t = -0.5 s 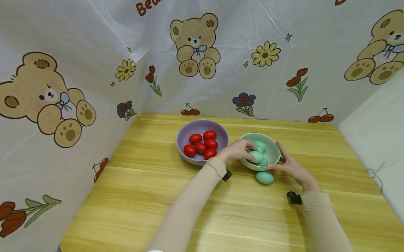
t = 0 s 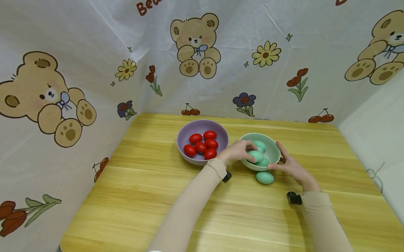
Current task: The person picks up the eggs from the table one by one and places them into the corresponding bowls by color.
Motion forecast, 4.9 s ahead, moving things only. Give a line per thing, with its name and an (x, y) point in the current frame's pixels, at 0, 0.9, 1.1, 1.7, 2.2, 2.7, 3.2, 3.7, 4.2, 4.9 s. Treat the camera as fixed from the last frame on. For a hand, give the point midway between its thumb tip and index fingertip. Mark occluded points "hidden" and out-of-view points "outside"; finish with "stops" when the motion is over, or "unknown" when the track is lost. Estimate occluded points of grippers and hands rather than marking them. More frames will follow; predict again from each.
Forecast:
left hand: (260, 156) (260, 156) (260, 156) (261, 155) (259, 155) (260, 161) (264, 175) (266, 177) (269, 180) (279, 181)

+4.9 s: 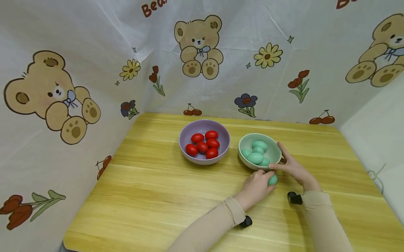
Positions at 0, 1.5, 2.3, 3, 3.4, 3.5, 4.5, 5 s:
mint green egg: (271, 179) (267, 179) (257, 151) (255, 144) stops
left hand: (279, 180) (273, 179) (260, 151) (259, 144) (261, 143) (261, 143) (257, 142) (257, 142)

